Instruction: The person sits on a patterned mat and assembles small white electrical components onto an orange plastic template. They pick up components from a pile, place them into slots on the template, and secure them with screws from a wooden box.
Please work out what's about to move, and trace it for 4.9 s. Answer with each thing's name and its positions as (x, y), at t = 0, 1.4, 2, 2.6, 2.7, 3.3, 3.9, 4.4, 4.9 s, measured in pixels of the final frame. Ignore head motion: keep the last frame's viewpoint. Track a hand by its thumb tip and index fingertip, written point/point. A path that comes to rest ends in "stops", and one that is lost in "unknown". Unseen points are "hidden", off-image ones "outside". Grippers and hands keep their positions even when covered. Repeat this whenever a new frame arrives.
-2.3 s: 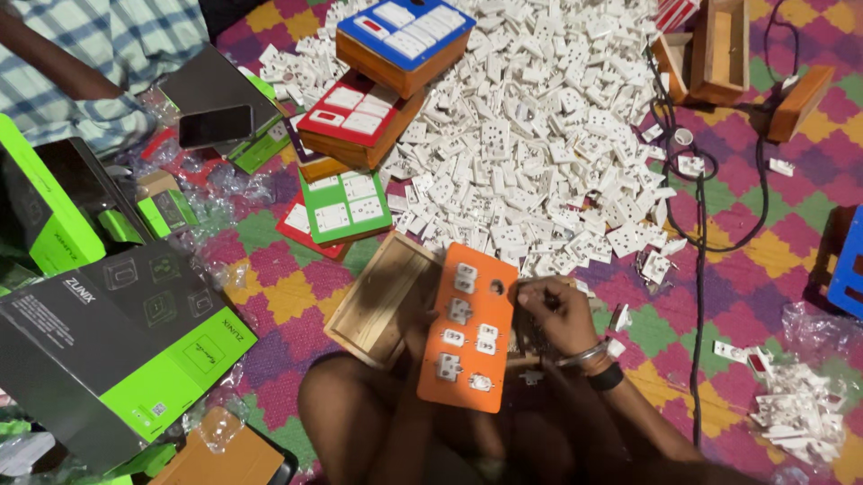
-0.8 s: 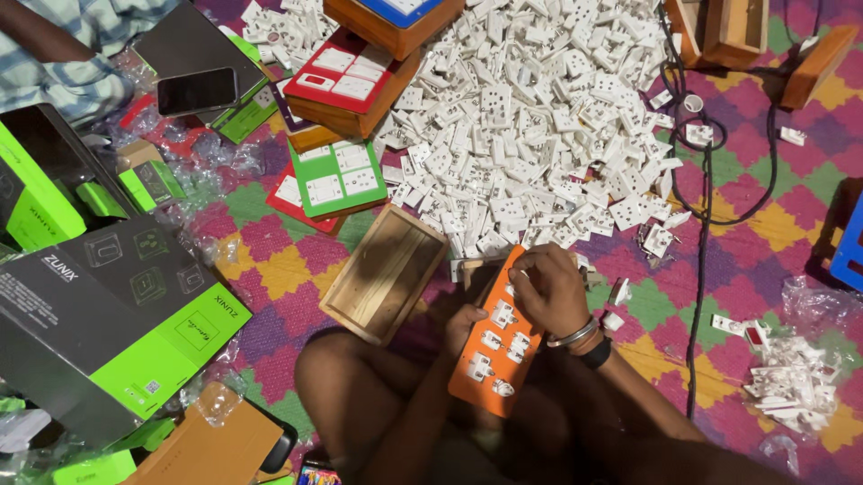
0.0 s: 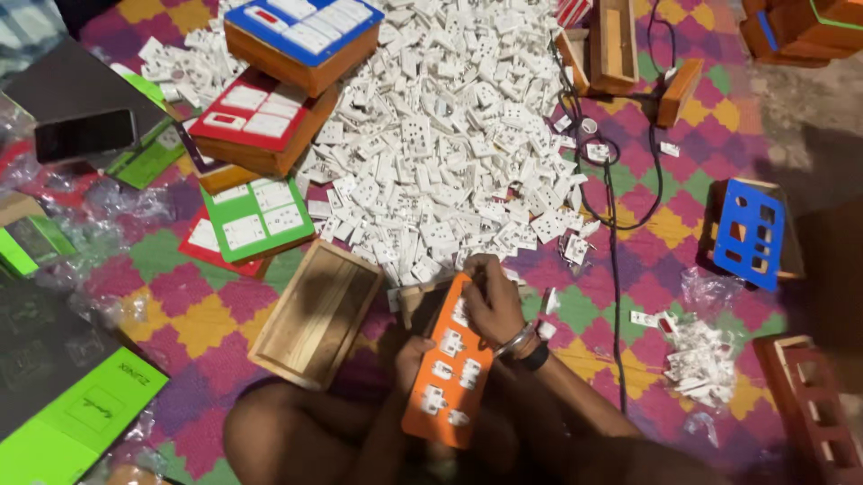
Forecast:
orange plastic switch plate: (452, 364) (457, 347) (459, 346) (369, 306) (375, 307) (401, 308) (429, 327) (432, 341) (434, 340)
left hand: (430, 337)/(453, 341) (425, 340)/(449, 336) (422, 351)/(449, 343) (330, 327)/(349, 305) (332, 325)/(352, 302) (355, 311)/(379, 284) (399, 337)/(426, 310) (411, 349)/(442, 295) (412, 348)/(445, 295)
right hand: (463, 284)/(470, 262) (481, 271)/(485, 283) (483, 271)/(486, 280) (444, 336)/(448, 319) (441, 346)/(449, 328) (451, 342)/(447, 335) (459, 294)/(455, 287) (452, 299)/(451, 292) (451, 301)/(451, 296)

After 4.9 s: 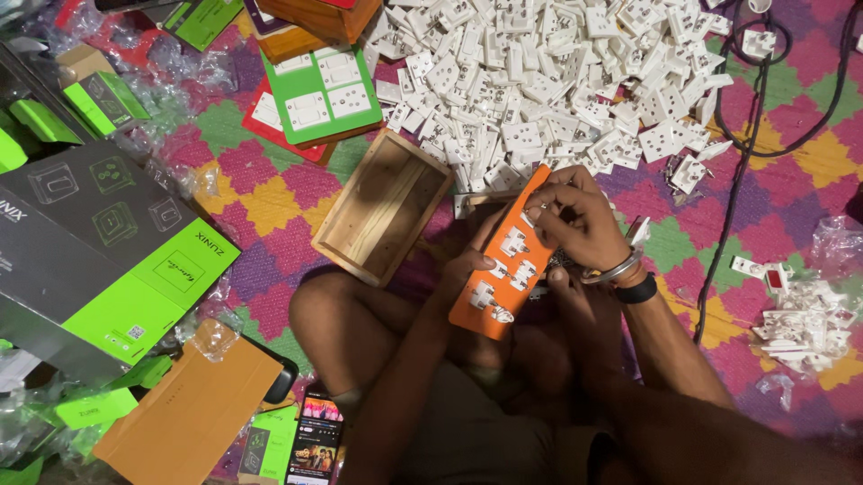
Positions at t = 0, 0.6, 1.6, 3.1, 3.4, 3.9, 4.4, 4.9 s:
orange plastic switch plate: (506, 256) (506, 262) (533, 270) (528, 277) (539, 252) (528, 275) (404, 202) (395, 211)
left hand: (484, 261)/(528, 208) (489, 264)/(523, 213) (505, 262)/(544, 212) (517, 244)/(558, 197) (505, 262)/(543, 210) (516, 292)/(540, 218) (444, 248)/(389, 166) (430, 246)/(372, 176)
right hand: (532, 215)/(533, 209) (535, 218)/(536, 208) (559, 207)/(573, 196) (556, 217)/(572, 200) (611, 195)/(611, 176) (549, 235)/(568, 202) (578, 228)/(602, 195) (569, 251)/(582, 215)

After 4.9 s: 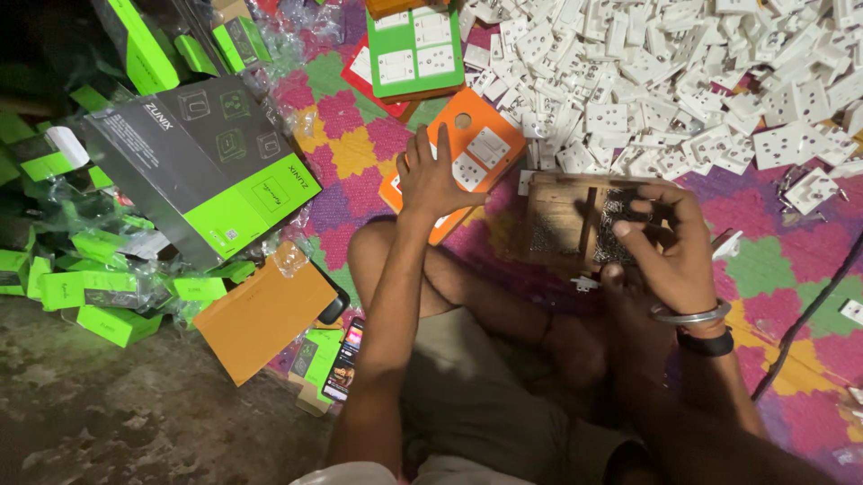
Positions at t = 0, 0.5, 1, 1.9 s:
orange plastic switch plate: (456, 162) (456, 164) (454, 166) (466, 130)
left hand: (483, 202)/(440, 123) (483, 206)/(442, 124) (484, 205)/(443, 125) (494, 193)/(464, 86)
right hand: (619, 228)/(645, 192) (608, 252)/(622, 224) (601, 289)/(611, 285) (617, 279)/(621, 277)

